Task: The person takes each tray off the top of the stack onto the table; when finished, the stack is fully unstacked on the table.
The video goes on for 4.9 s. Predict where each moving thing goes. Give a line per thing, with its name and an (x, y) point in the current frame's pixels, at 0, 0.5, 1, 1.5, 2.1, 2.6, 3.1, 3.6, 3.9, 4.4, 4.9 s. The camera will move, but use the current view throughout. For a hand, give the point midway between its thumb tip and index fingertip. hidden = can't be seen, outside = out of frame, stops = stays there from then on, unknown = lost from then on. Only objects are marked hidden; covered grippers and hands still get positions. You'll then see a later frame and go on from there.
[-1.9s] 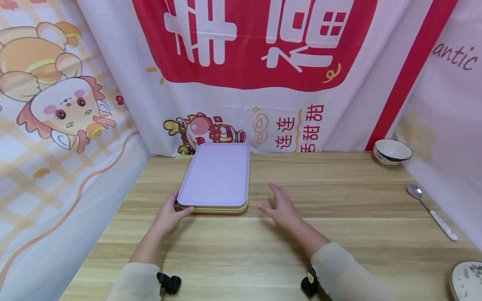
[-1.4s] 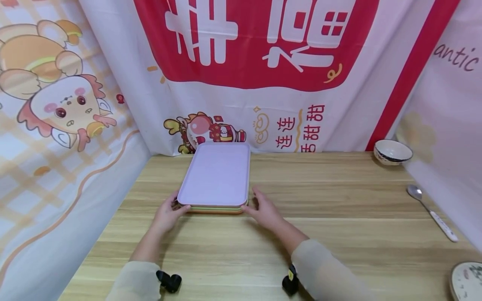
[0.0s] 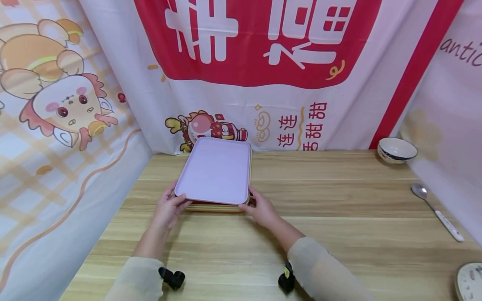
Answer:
lavender tray: (216, 169) (190, 162) (147, 168) (145, 182) (149, 182) (150, 185) stops
left hand: (177, 188) (152, 187) (104, 192) (98, 197) (103, 205) (104, 210) (102, 203) (143, 194) (167, 194) (181, 199) (181, 199)

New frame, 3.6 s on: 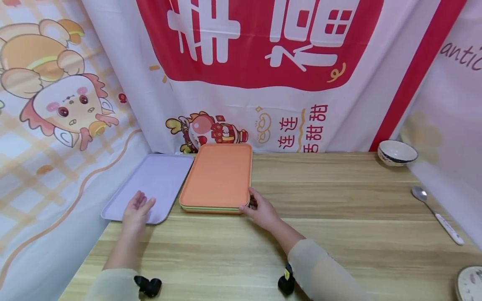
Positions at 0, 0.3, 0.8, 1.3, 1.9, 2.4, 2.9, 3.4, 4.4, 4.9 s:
orange tray: (218, 175) (218, 175) (218, 175) (217, 173) (217, 170) (217, 170) (232, 165) (261, 164) (297, 180) (288, 180)
left hand: (143, 195) (167, 194) (181, 201) stops
right hand: (241, 195) (241, 196) (242, 196) (241, 195) (240, 188) (244, 187) (264, 185) (295, 185) (327, 198) (317, 195)

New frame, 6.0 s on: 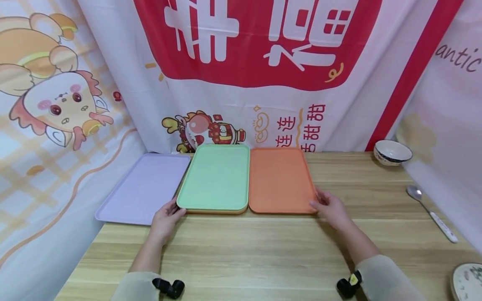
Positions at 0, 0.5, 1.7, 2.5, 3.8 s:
mint green tray: (216, 176) (216, 176) (217, 176) (216, 172) (265, 154)
right hand: (308, 194) (277, 191) (240, 196) (240, 188) (297, 174)

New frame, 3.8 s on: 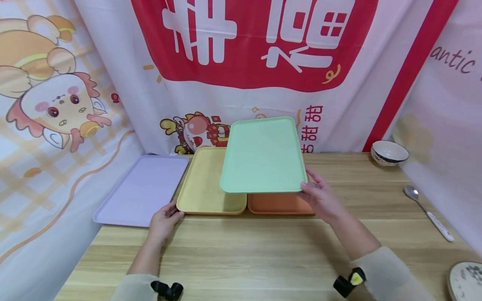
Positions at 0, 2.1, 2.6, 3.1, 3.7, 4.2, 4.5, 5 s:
mint green tray: (263, 155) hidden (345, 179) stops

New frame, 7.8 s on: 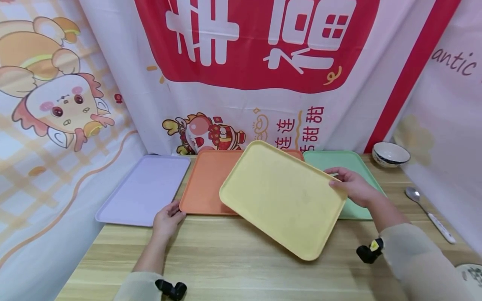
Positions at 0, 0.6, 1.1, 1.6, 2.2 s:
yellow tray: (283, 196) (288, 235) (285, 245) (285, 253) hidden
right hand: (321, 178) (316, 194) (309, 203) (306, 211) unknown

